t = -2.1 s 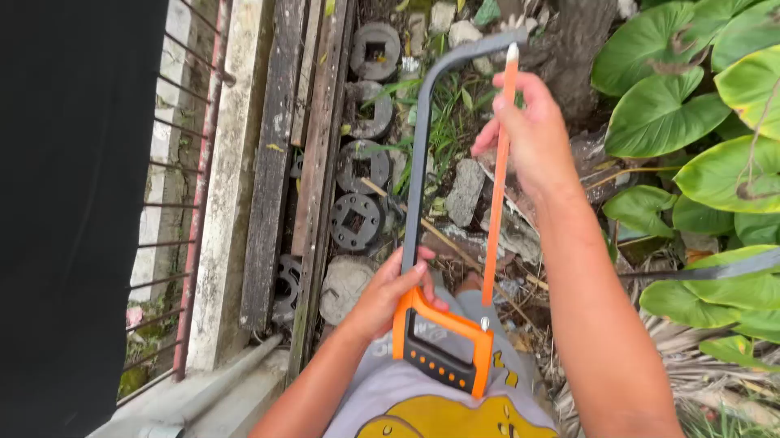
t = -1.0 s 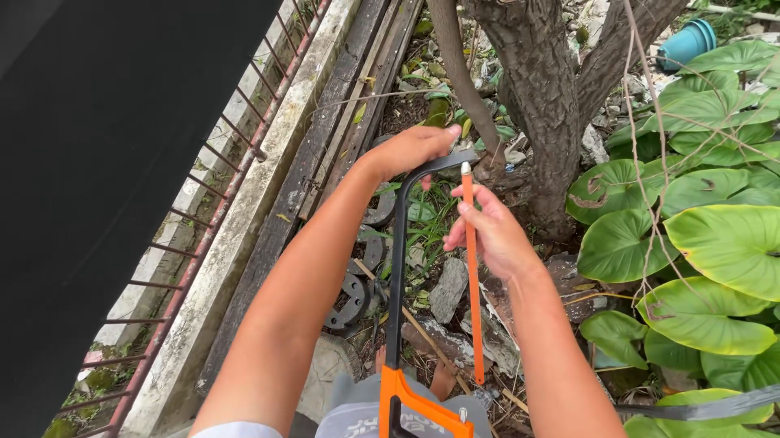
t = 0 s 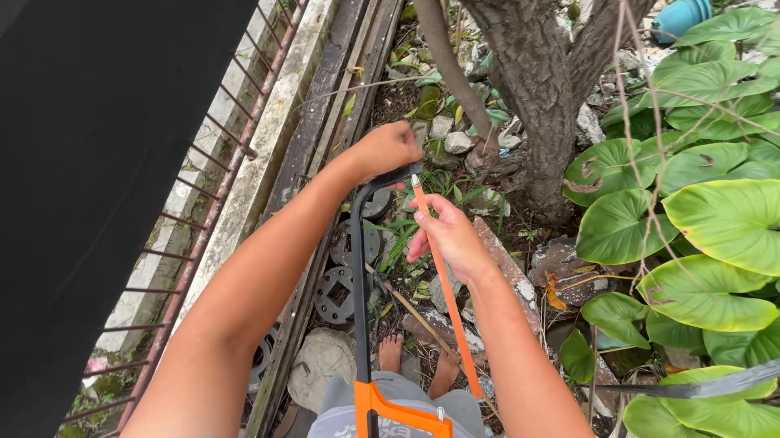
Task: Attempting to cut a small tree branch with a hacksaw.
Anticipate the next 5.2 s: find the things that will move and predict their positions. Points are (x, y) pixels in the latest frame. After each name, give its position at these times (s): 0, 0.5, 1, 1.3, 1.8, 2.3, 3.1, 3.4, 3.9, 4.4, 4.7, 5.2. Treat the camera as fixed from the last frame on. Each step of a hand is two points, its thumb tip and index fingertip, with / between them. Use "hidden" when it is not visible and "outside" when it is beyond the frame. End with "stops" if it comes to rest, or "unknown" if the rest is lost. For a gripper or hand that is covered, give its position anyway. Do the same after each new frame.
hacksaw with orange handle and blade: (361, 310) (364, 304) (375, 295) (390, 291) (398, 297) (397, 294) (391, 299) (386, 300) (382, 300) (377, 297) (377, 297) (371, 293)
left hand: (424, 154)/(413, 153) (424, 155)/(420, 168) (419, 143)/(396, 155) (398, 259)/(376, 247) (454, 383)/(471, 366) (448, 389)/(455, 377) (443, 371)/(445, 376) (440, 371)/(436, 378) (436, 364)/(437, 372) stops
right hand: (417, 214)/(408, 208) (423, 211)/(413, 205) (429, 204)/(421, 200) (439, 203)/(433, 200) (441, 204)/(435, 200) (444, 203)/(437, 201) (442, 198)/(439, 201) (453, 151)/(452, 163) (434, 171)/(438, 176) (408, 161)/(413, 172) (416, 169)/(413, 168) (411, 147)/(409, 150)

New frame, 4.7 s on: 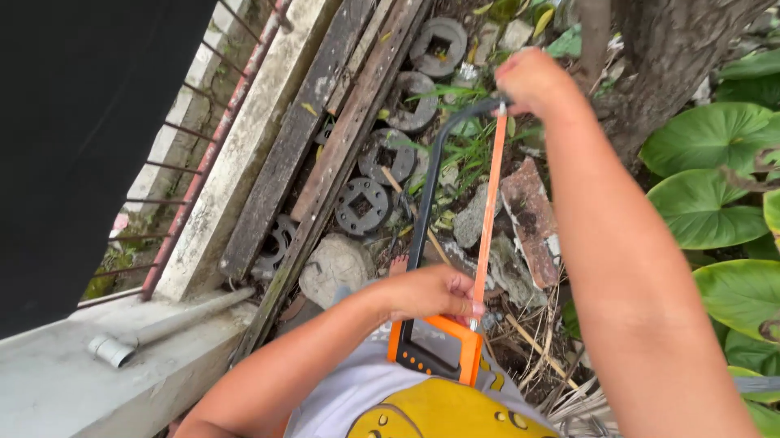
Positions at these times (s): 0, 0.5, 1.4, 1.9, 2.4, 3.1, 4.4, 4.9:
hacksaw with orange handle and blade: (420, 231) (419, 228) (417, 235) (416, 239) (430, 246) (421, 242) (432, 253) (445, 243)
left hand: (480, 313)/(475, 319) (480, 316)/(477, 322) (481, 322)/(478, 327) (486, 320)/(482, 325) (489, 334)/(488, 337) (480, 349)/(480, 345) (484, 353)/(478, 345) (442, 226)/(430, 223)
right hand: (501, 83)/(496, 80) (507, 50)/(502, 53) (508, 32)/(500, 49) (544, 67)/(543, 63) (492, 244)/(501, 225) (507, 73)/(512, 78) (548, 106)/(553, 110) (540, 78)/(541, 87)

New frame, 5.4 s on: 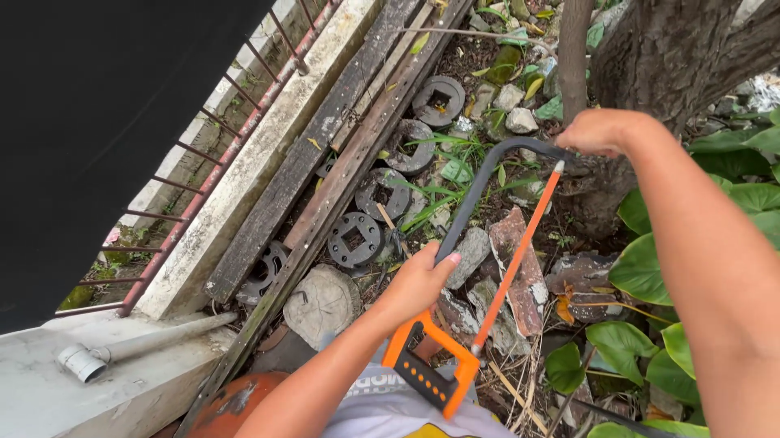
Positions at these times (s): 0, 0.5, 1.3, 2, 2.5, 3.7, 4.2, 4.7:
hacksaw with orange handle and blade: (445, 252) (445, 197) (465, 189) (421, 208) (459, 220) (457, 273) (442, 255) (434, 236)
left hand: (459, 256)/(449, 269) (442, 210)/(425, 216) (463, 202)/(449, 202) (484, 212)/(465, 219) (498, 213)/(472, 225) (533, 254)/(530, 247) (510, 254)/(505, 247) (497, 248)/(493, 244)
right hand: (559, 146)/(585, 152) (576, 141)/(569, 140) (588, 180)/(596, 188) (557, 199)/(555, 213) (576, 205)/(592, 215) (550, 166)/(555, 184) (558, 189)/(570, 204) (565, 185)/(570, 194)

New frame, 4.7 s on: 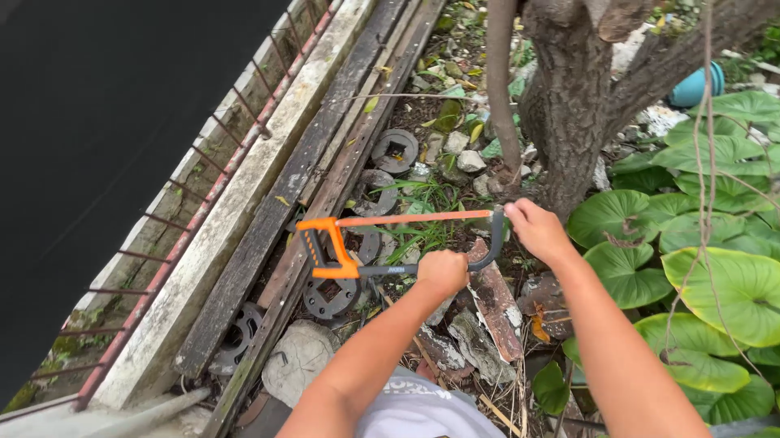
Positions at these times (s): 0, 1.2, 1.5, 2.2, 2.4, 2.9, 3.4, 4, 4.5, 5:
hacksaw with orange handle and blade: (402, 269) (407, 257) (401, 257) (398, 273) (399, 271) (401, 249) (454, 255) (470, 275) (449, 249) (469, 232)
left hand: (462, 273)/(458, 270) (466, 269)/(464, 268) (459, 268)/(457, 262) (450, 282)/(445, 282) (448, 284)/(444, 283) (443, 272)/(449, 267) (414, 177)/(412, 199) (360, 18)/(344, 12) unknown
right hand: (508, 208)/(514, 216) (522, 205)/(525, 211) (517, 203)/(521, 222) (497, 223)/(506, 216) (496, 228)/(507, 228) (514, 230)/(499, 250) (501, 317)/(511, 300) (485, 343)/(493, 316) (456, 290)/(462, 270) (486, 277)/(486, 266)

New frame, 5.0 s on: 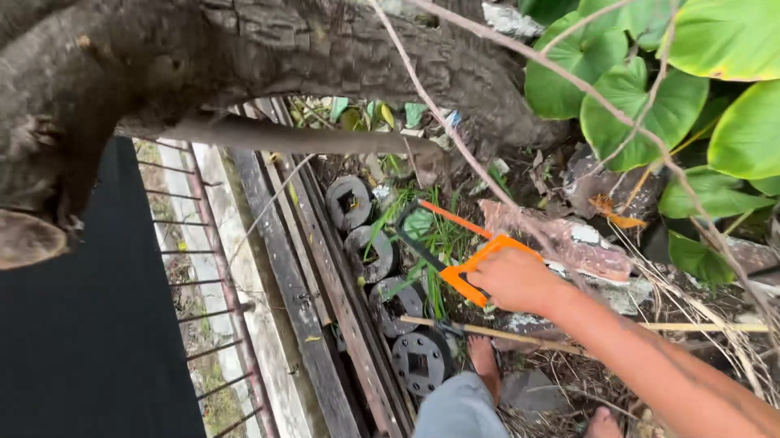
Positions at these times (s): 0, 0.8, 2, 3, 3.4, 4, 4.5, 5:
hacksaw with orange handle and blade: (439, 266) (426, 231) (417, 227) (425, 222) (415, 218) (432, 224) (419, 204) (413, 201)
right hand: (492, 300)/(482, 288) (491, 250)/(480, 242) (494, 267)/(491, 255) (486, 252)/(475, 236) (471, 243)/(472, 233) (488, 242)/(489, 234) (479, 243)/(480, 235) (494, 243)/(486, 232)

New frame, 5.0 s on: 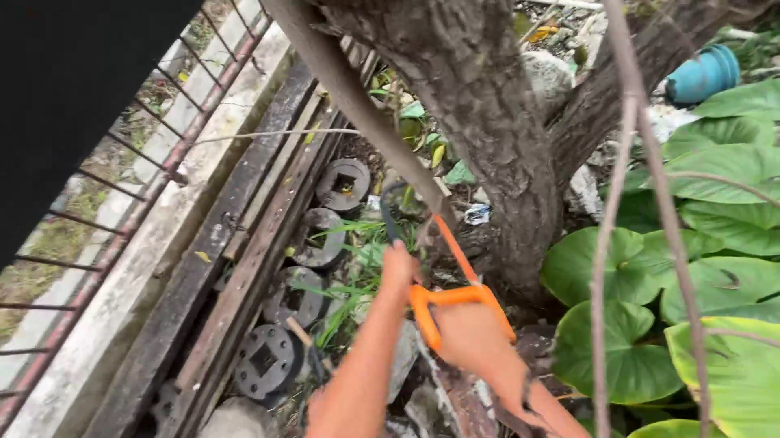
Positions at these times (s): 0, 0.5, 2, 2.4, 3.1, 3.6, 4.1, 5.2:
hacksaw with orange handle and blade: (408, 274) (397, 253) (415, 294) (412, 275) (398, 283) (418, 301) (426, 295) (421, 268)
left hand: (399, 249)/(408, 264) (395, 228)/(402, 246) (400, 253)/(412, 268) (395, 234)/(407, 254) (384, 254)/(395, 271) (395, 265)/(410, 280) (400, 251)/(414, 266) (401, 246)/(417, 261)
right hand: (449, 370)/(449, 354) (429, 313)/(429, 303) (456, 366)/(457, 345) (446, 348)/(447, 336) (440, 347)/(439, 337) (464, 361)/(464, 347) (488, 344)/(492, 336) (475, 332)/(482, 325)

